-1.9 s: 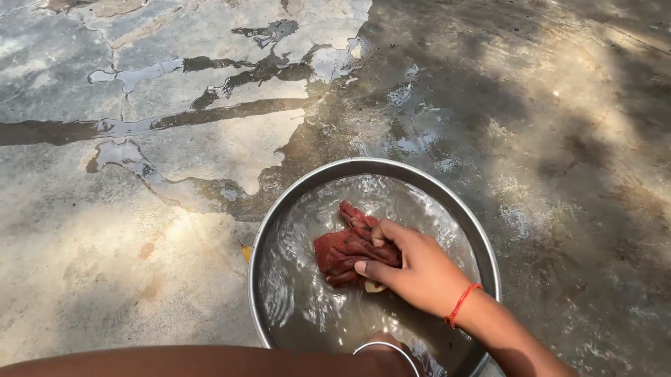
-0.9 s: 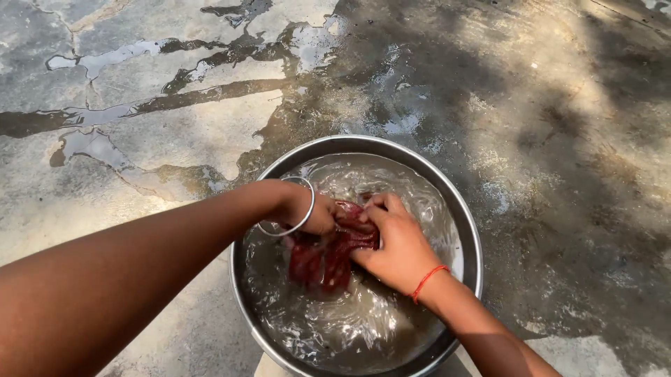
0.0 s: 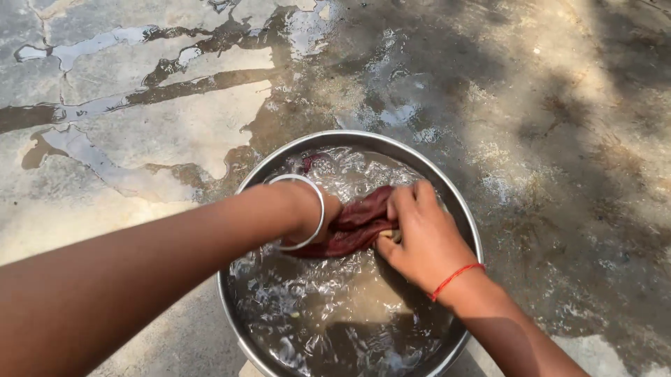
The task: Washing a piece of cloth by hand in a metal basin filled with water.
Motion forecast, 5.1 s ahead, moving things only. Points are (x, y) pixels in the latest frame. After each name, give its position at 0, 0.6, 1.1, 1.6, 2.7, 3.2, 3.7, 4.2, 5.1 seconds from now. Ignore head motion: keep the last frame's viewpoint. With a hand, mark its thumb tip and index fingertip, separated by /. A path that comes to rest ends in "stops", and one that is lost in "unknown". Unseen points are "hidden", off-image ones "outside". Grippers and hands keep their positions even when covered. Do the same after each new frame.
maroon and beige patterned cloth: (354, 222) (362, 210) (390, 204) (366, 226) (408, 190) (388, 141) (362, 188) (397, 220) (503, 124)
left hand: (315, 240)/(322, 224) (360, 228)/(349, 193) (360, 189)/(360, 154) (340, 240)/(352, 209) (411, 148)/(446, 142) (385, 54)/(411, 43) (319, 168)/(342, 167) (330, 165)/(392, 169) (414, 70)/(394, 119)
right hand: (382, 238)/(397, 200) (374, 225)/(375, 222) (384, 139)/(382, 149) (365, 240)/(373, 226) (415, 251)/(393, 197) (417, 177)/(376, 177) (370, 166)/(364, 163) (412, 175)/(401, 208) (564, 72)/(513, 131)

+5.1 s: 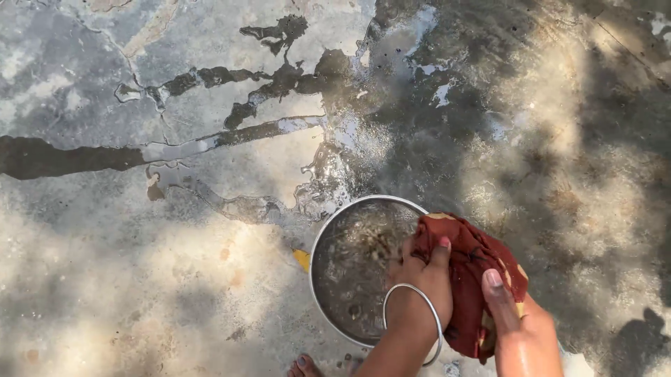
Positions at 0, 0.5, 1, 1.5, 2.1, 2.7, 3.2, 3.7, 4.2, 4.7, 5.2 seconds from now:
maroon and beige patterned cloth: (470, 278) (438, 217) (389, 76) outside outside outside outside outside outside outside outside
left hand: (437, 243)/(424, 242) (418, 181)/(402, 195) (346, 14)/(366, 57) outside outside outside outside outside (335, 3)/outside outside outside
right hand: (490, 279)/(475, 272) (443, 256)/(464, 252) (411, 131)/(418, 135) outside outside outside (385, 69)/(385, 78) (380, 4)/outside (345, 14)/(375, 6) outside outside

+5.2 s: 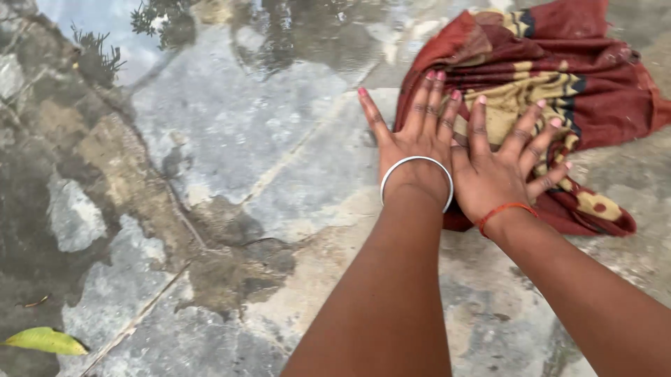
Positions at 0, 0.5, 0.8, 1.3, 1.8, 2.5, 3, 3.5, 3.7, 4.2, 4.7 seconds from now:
maroon and beige patterned cloth: (529, 105) (154, 106) (85, 195) (116, 262) (216, 243) (495, 229) outside outside outside outside (640, 362)
left hand: (442, 148)/(456, 89) (145, 177)/(120, 141) (111, 272)/(81, 244) (196, 313)/(154, 296) (295, 270)/(256, 247) (567, 281)/(542, 231) outside outside outside outside outside/(590, 359)
right hand: (451, 141)/(479, 99) (137, 176)/(131, 134) (95, 267)/(79, 236) (179, 315)/(157, 286) (293, 270)/(269, 239) (577, 283)/(568, 239) outside outside outside outside outside

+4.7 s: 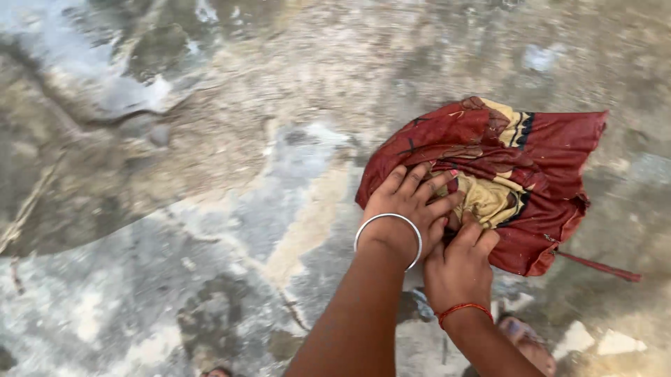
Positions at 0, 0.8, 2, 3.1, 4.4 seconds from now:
maroon and beige patterned cloth: (488, 178) (53, 198) (71, 322) outside outside
left hand: (443, 222)/(455, 192) (63, 253)/(50, 219) (157, 371)/(159, 327) outside outside
right hand: (435, 234)/(468, 213) (68, 261)/(57, 220) (193, 328)/(180, 311) outside outside

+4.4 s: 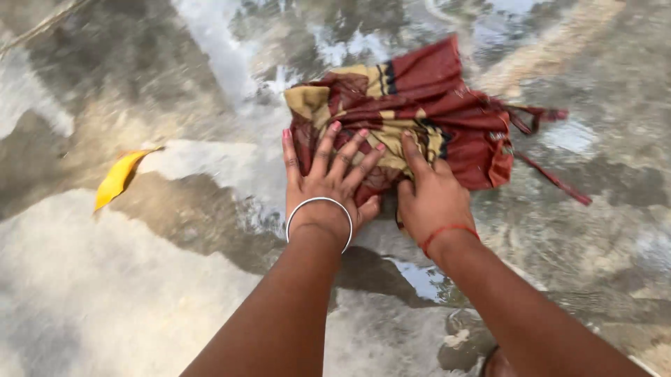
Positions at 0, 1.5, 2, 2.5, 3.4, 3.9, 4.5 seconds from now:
maroon and beige patterned cloth: (398, 120) (428, 180) (560, 314) outside (419, 166) (247, 152) (230, 177)
left hand: (379, 202)/(382, 144) (441, 277)/(454, 229) outside outside (371, 225)/(394, 186) (242, 230)/(229, 185) (240, 249)/(241, 206)
right hand: (407, 184)/(407, 134) (484, 264)/(469, 218) outside/(593, 370) outside (425, 229)/(434, 174) (280, 211)/(261, 163) (288, 237)/(262, 194)

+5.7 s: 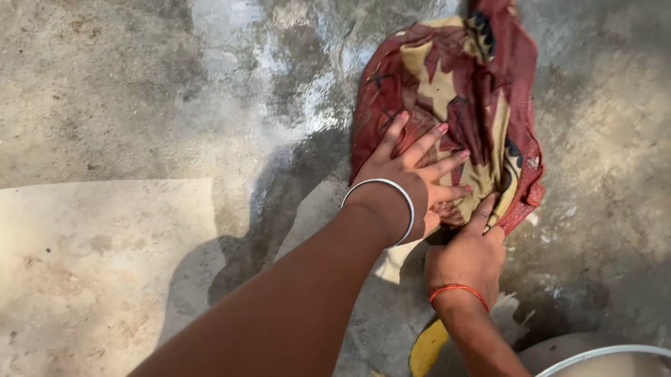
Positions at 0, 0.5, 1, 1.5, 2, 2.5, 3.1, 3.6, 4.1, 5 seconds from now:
maroon and beige patterned cloth: (451, 115) (542, 112) (317, 107) (78, 177) (72, 261) (289, 227) (451, 246) outside outside outside
left hand: (434, 217)/(455, 192) (498, 193)/(523, 166) (303, 197)/(304, 143) (128, 255)/(90, 215) (179, 320)/(154, 275) (365, 292)/(355, 245) (531, 331)/(522, 295) outside outside outside
right hand: (441, 244)/(496, 193) (500, 220)/(560, 174) (348, 188)/(358, 110) (165, 236)/(104, 182) (220, 289)/(171, 270) (425, 275)/(370, 232) (510, 331)/(506, 278) outside outside outside

